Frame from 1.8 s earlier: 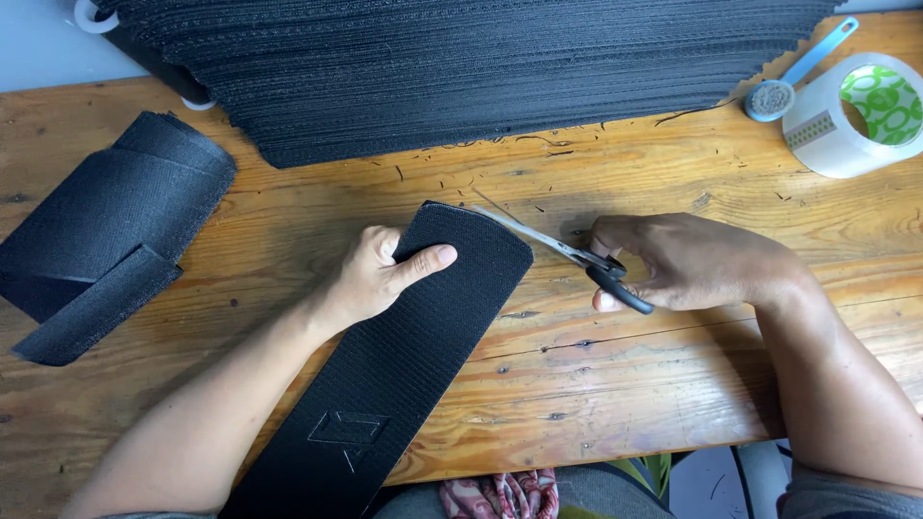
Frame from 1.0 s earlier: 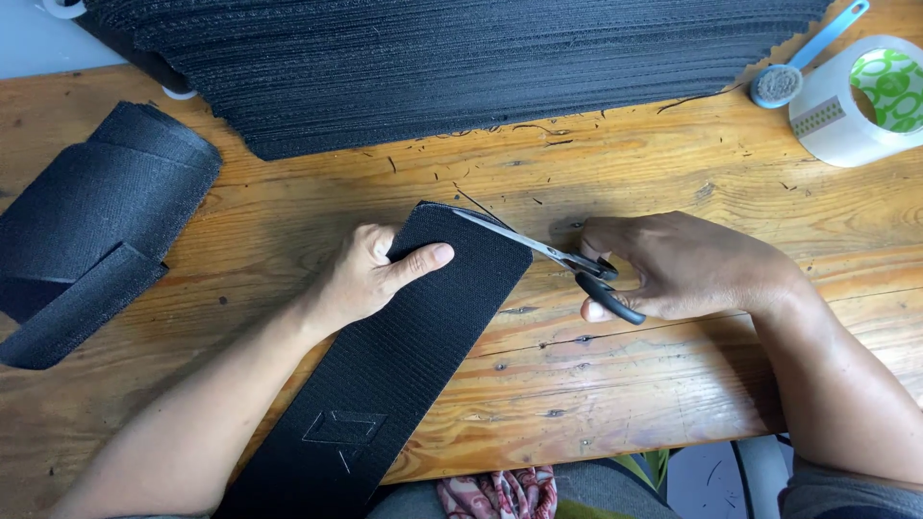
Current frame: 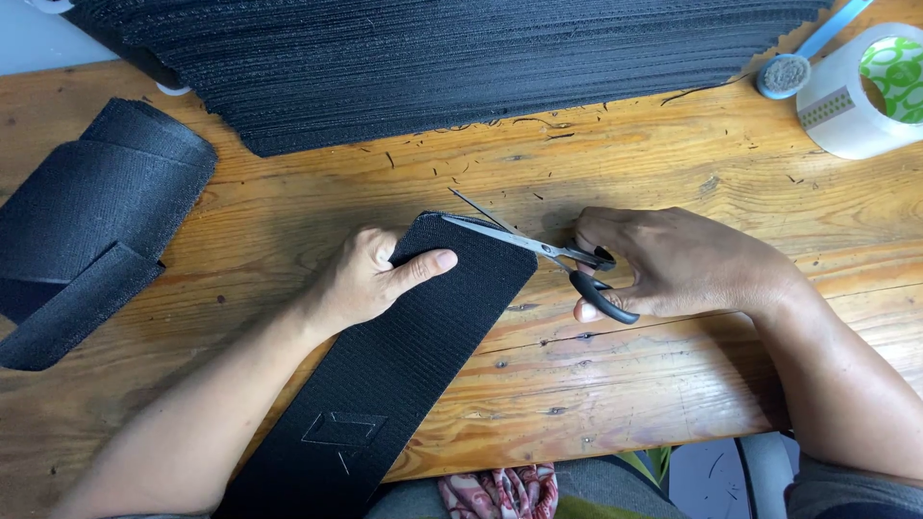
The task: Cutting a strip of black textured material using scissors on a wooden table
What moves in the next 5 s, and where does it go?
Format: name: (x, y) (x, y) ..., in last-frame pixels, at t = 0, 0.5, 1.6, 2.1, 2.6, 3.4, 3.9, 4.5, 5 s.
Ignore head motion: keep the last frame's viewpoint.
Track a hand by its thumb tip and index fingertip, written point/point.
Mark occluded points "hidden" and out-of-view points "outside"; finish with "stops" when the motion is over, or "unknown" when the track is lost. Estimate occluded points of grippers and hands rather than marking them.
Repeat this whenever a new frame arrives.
black-handled scissors: (548, 249) (546, 250) (545, 241) (568, 178) (604, 164) (602, 177) stops
left hand: (445, 261)/(392, 272) (445, 261)/(399, 274) (444, 259)/(392, 273) (443, 255)/(391, 270) (448, 257)/(395, 271) (455, 248)/(393, 278) (440, 232)/(395, 278) (449, 244)/(389, 279) (436, 248)/(394, 287)
right hand: (580, 322)/(600, 275) (574, 325)/(597, 279) (584, 307)/(594, 276) (608, 220)/(628, 191) (633, 204)/(663, 155) (501, 246)/(513, 282) (505, 243)/(518, 285) (503, 249)/(512, 291) (507, 256)/(517, 297)

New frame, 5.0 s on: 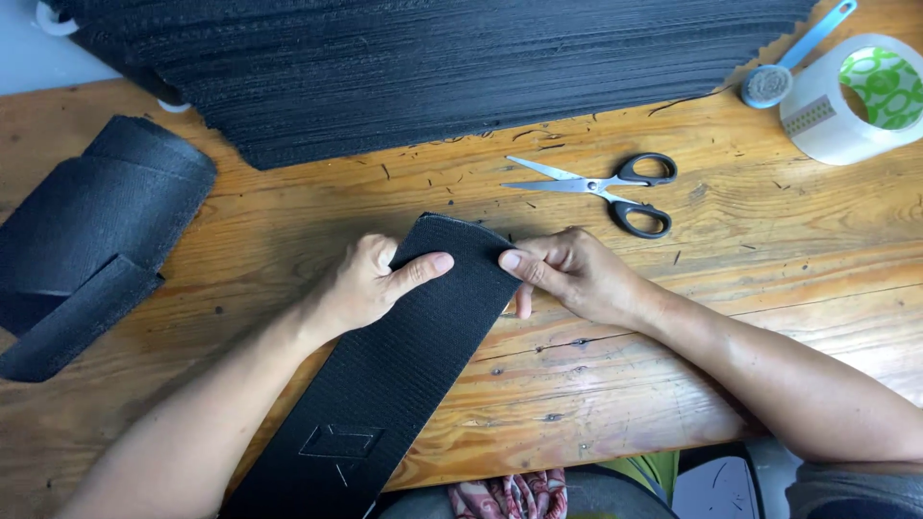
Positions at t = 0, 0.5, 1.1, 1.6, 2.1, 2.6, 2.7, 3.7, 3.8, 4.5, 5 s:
black-handled scissors: (596, 185) (596, 185) (594, 187) (569, 194) (540, 216) (552, 235) (557, 238) (557, 172) (533, 184) (509, 208) (549, 252)
left hand: (432, 256)/(391, 295) (439, 257)/(375, 270) (441, 257)/(375, 271) (438, 257)/(372, 272) (439, 257)/(385, 274) (437, 260)/(374, 272) (438, 260)/(374, 272) (426, 260)/(422, 281) (428, 261)/(410, 290) (441, 254)/(385, 292) (441, 265)/(373, 274)
right hand: (501, 263)/(511, 303) (625, 199)/(620, 179) (645, 213)/(651, 169) (617, 218)/(624, 186) (585, 247)/(588, 216) (580, 288)/(577, 272) (581, 296)/(582, 275) (561, 244)/(575, 211) (542, 250)/(550, 228) (537, 259)/(537, 254) (583, 325)/(592, 277)

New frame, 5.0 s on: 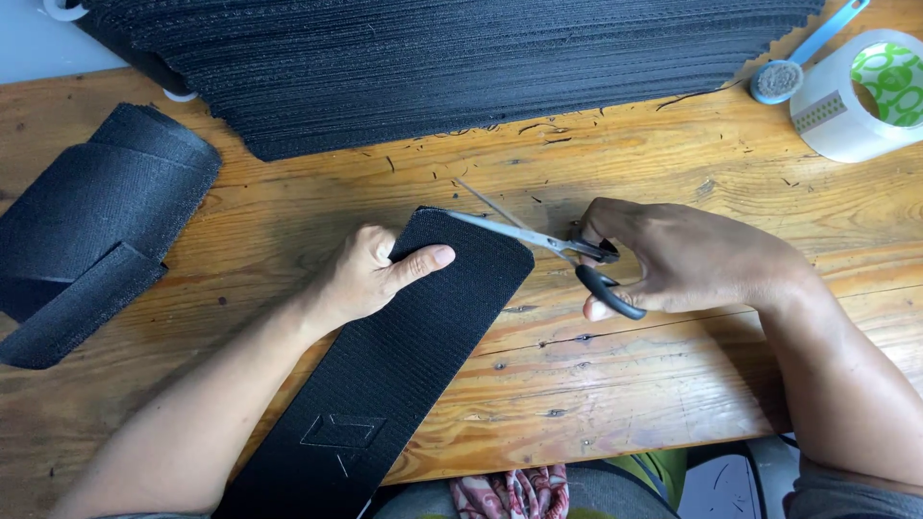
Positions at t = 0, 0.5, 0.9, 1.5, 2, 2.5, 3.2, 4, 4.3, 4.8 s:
black-handled scissors: (554, 244) (543, 249) (546, 251) (545, 257) (541, 255) (549, 248) (579, 209) stops
left hand: (444, 257)/(376, 265) (446, 260)/(388, 272) (444, 261)/(405, 277) (445, 265)/(409, 279) (447, 266)/(431, 274) (448, 265)/(406, 279) (450, 262)/(395, 275) (456, 252)/(404, 290) (454, 244)/(417, 277) (449, 235)/(418, 288)
right hand: (587, 318)/(597, 270) (579, 332)/(591, 270) (580, 332)/(591, 273) (578, 331)/(600, 282) (569, 338)/(589, 275) (585, 331)/(594, 272) (621, 249)/(624, 177) (506, 252)/(527, 291) (499, 250)/(518, 292) (507, 254)/(515, 298)

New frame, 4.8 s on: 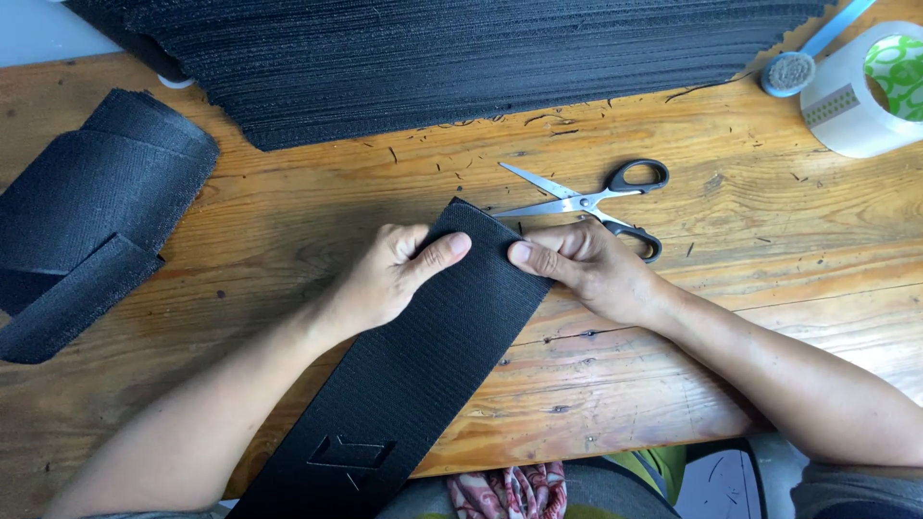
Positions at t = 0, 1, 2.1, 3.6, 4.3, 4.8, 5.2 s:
black-handled scissors: (583, 202) (583, 202) (583, 202) (578, 202) (583, 175) (573, 175) (573, 178)
left hand: (455, 229)/(423, 283) (456, 234)/(407, 279) (449, 240)/(393, 264) (448, 241)/(397, 265) (452, 239)/(403, 265) (449, 242)/(399, 265) (451, 234)/(399, 275)
right hand: (513, 249)/(521, 293) (515, 268)/(519, 280) (622, 236)/(611, 205) (630, 235)/(643, 183) (630, 204)/(648, 173) (625, 201)/(636, 169) (623, 204)/(631, 180)

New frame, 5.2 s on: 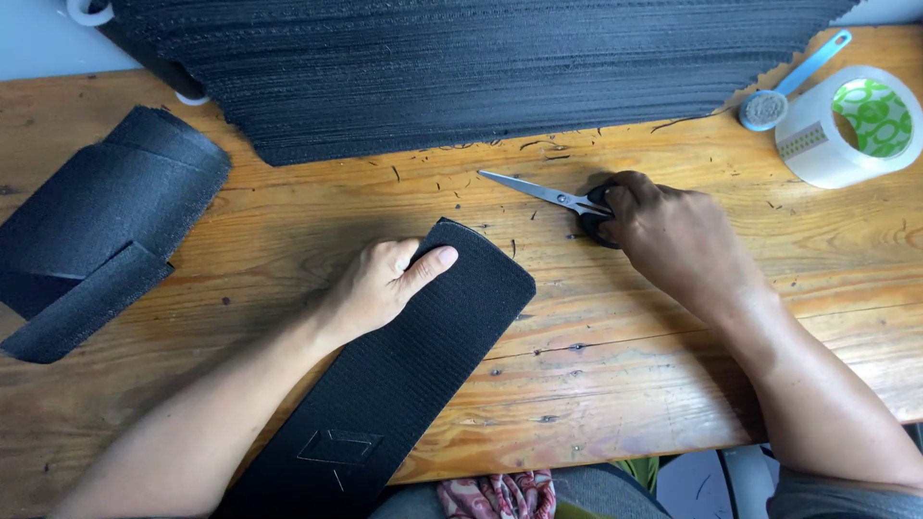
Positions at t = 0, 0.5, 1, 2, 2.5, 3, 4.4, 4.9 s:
black-handled scissors: (564, 199) (564, 197) (567, 196) (522, 263) stops
left hand: (449, 249)/(399, 286) (453, 252)/(403, 284) (443, 254)/(397, 277) (455, 260)/(403, 294) (468, 273)/(423, 303) (464, 282)/(451, 288) (467, 284)/(440, 294) (467, 286)/(421, 301)
right hand: (611, 225)/(618, 203) (608, 223)/(622, 203) (607, 222)/(618, 192) (550, 339)/(558, 279) (545, 336)/(559, 272) (556, 339)/(563, 274) (564, 316)/(570, 263) (563, 315)/(573, 266)

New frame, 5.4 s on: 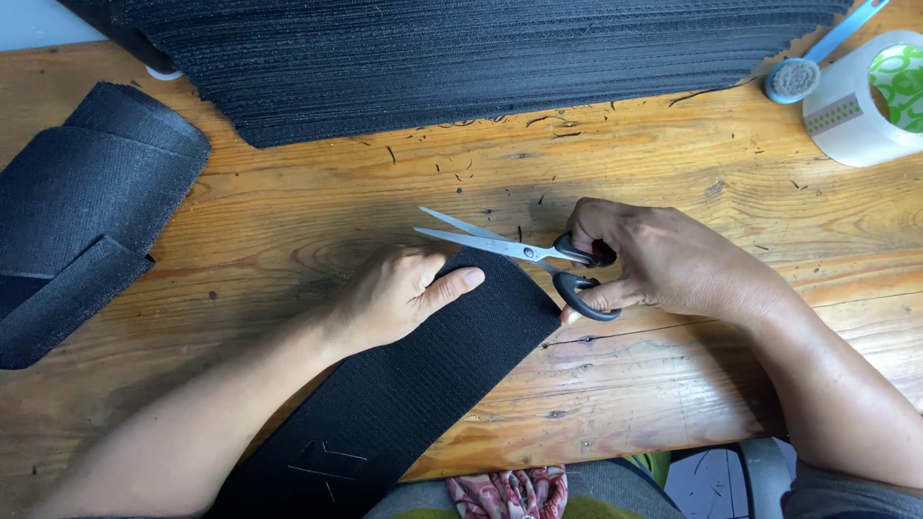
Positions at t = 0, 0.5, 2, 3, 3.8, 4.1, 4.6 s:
black-handled scissors: (531, 252) (554, 237) (540, 250) (540, 253) (571, 222) (555, 244) (545, 256)
left hand: (472, 278)/(419, 292) (471, 277)/(418, 295) (471, 277)/(420, 294) (477, 274)/(439, 294) (472, 276)/(424, 295) (472, 276)/(415, 295) (472, 276)/(432, 291)
right hand: (585, 307)/(589, 257) (596, 301)/(594, 254) (586, 305)/(591, 254) (581, 308)/(595, 253) (602, 298)/(610, 257) (601, 311)/(608, 262) (599, 304)/(591, 257)

